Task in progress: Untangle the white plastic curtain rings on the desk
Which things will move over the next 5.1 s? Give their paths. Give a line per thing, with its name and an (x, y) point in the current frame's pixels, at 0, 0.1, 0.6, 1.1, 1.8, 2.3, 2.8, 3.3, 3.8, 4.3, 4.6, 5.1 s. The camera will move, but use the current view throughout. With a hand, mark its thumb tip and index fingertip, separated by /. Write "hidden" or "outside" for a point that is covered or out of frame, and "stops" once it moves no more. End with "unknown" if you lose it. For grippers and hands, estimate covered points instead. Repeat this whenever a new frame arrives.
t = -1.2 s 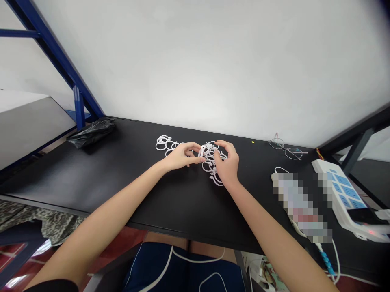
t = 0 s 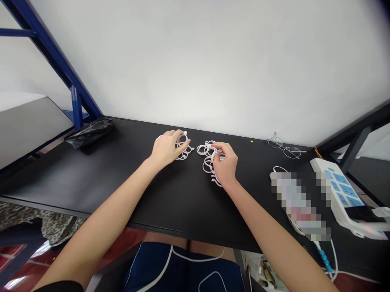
white plastic curtain ring: (182, 139) (175, 140) (166, 141) (164, 141) hidden hidden hidden hidden hidden hidden hidden hidden
white plastic curtain ring: hidden hidden hidden (206, 153) (202, 154) (201, 155) (201, 155) (201, 156) (201, 155) (199, 147) (185, 143) hidden
left hand: (189, 140)/(185, 138) (180, 140)/(175, 137) (173, 143)/(163, 144) (204, 153)/(201, 147) (203, 166)/(206, 154) (202, 167)/(203, 154) (203, 167)/(204, 153) (204, 167)/(203, 155) (204, 165)/(203, 154) (203, 156)/(200, 147) (192, 147)/(186, 140) (182, 145)/(177, 143)
right hand: (221, 154)/(211, 147) (220, 154)/(211, 147) (220, 153)/(211, 146) (210, 151)/(209, 144) (208, 154)/(204, 147) (205, 152)/(201, 152) (205, 151)/(202, 153) (205, 152)/(203, 155) (203, 154)/(202, 150) (212, 147)/(211, 143) (205, 154)/(204, 152) (203, 159)/(202, 157)

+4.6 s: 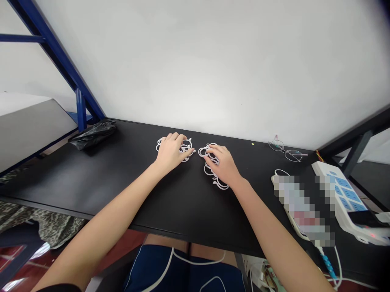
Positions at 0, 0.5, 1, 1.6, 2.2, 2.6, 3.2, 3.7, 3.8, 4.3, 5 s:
white plastic curtain ring: hidden hidden hidden (216, 155) (201, 154) (200, 153) (203, 156) stops
left hand: (194, 149)/(188, 142) (183, 147)/(178, 146) (183, 147)/(176, 147) (186, 146)/(180, 145) (205, 151)/(203, 159) (201, 144)/(205, 154) (206, 158)/(203, 157) (207, 159)/(206, 154) (206, 160)/(206, 155) (207, 161)/(205, 157) (207, 161)/(204, 159)
right hand: (206, 157)/(205, 154) (204, 161)/(203, 159) (207, 159)/(205, 163) (213, 153)/(211, 157) (208, 157)/(202, 158) (209, 156)/(202, 160) (209, 156)/(203, 162) (208, 155)/(203, 153) (207, 155)/(202, 154) stops

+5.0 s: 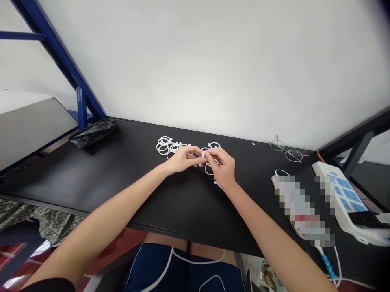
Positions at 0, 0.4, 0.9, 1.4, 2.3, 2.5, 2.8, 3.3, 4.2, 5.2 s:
white plastic curtain ring: (204, 157) (204, 156) (204, 153) (189, 148) hidden hidden hidden hidden hidden hidden
left hand: (207, 160)/(205, 158) (208, 160)/(206, 158) (206, 157)/(205, 154) (192, 150)/(192, 143) (187, 148)/(184, 145) (188, 147)/(185, 144) (188, 147)/(186, 144) (189, 147)/(186, 144) (189, 146)/(187, 144) (206, 161)/(212, 146)
right hand: (207, 154)/(204, 155) (208, 153)/(204, 156) (209, 152)/(205, 156) (219, 150)/(221, 141) (208, 156)/(207, 157) (211, 154)/(207, 155) (211, 155)/(208, 154) (211, 157)/(209, 156) (215, 155)/(212, 156) (211, 150)/(210, 151)

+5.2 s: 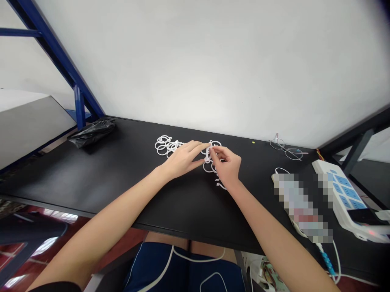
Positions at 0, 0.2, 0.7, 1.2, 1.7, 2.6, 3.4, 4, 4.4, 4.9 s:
white plastic curtain ring: (208, 154) (203, 156) (206, 159) (204, 158) (205, 157) (204, 155) (203, 154) (200, 149) (194, 145) hidden
left hand: (206, 159)/(213, 145) (208, 161)/(214, 148) (211, 168)/(213, 151) (209, 163)/(206, 155) (206, 159)/(208, 157) (206, 155)/(206, 156) (206, 156)/(205, 150) (201, 150)/(207, 140) (201, 149)/(197, 133) (189, 149)/(188, 143)
right hand: (211, 149)/(211, 150) (208, 151)/(207, 151) (205, 154)/(204, 161) (203, 157)/(207, 166) (203, 158)/(205, 166) (203, 158)/(206, 168) (204, 158)/(209, 168) (203, 156)/(206, 165) (208, 153)/(208, 159) (201, 159)/(201, 161)

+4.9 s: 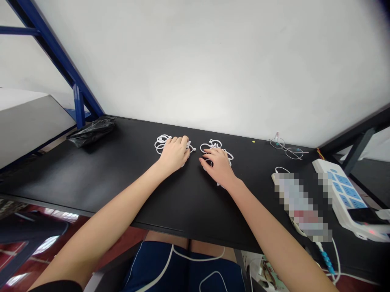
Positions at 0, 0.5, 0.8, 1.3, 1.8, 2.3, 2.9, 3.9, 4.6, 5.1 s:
white plastic curtain ring: hidden hidden hidden hidden hidden (213, 145) (202, 154) stops
left hand: (189, 148)/(188, 142) (187, 148)/(186, 144) (186, 148)/(186, 144) (188, 149)/(186, 145) (189, 148)/(185, 145) (189, 147)/(186, 144) (196, 150)/(199, 149) (200, 155)/(200, 154) (200, 151)/(201, 152) (202, 152)/(203, 152)
right hand: (201, 158)/(200, 160) (202, 158)/(201, 159) (206, 157)/(204, 159) (210, 157)/(206, 158) (214, 154)/(208, 153) (215, 149)/(209, 148) (208, 151)/(205, 152) (210, 150)/(207, 150) (203, 155)/(203, 145) (203, 154)/(202, 146)

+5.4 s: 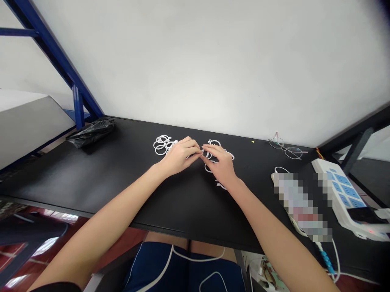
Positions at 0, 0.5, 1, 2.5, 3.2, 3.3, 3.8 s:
white plastic curtain ring: (202, 152) (202, 153) (202, 152) (187, 147) (185, 147) (185, 147) (188, 148)
left hand: (202, 154)/(202, 156) (201, 155)/(203, 155) (201, 154)/(202, 154) (189, 143)/(190, 147) (186, 144)/(190, 144) (186, 144)/(190, 145) (188, 147)/(191, 148)
right hand: (202, 154)/(200, 148) (203, 154)/(200, 149) (203, 154)/(201, 148) (203, 160)/(201, 158) stops

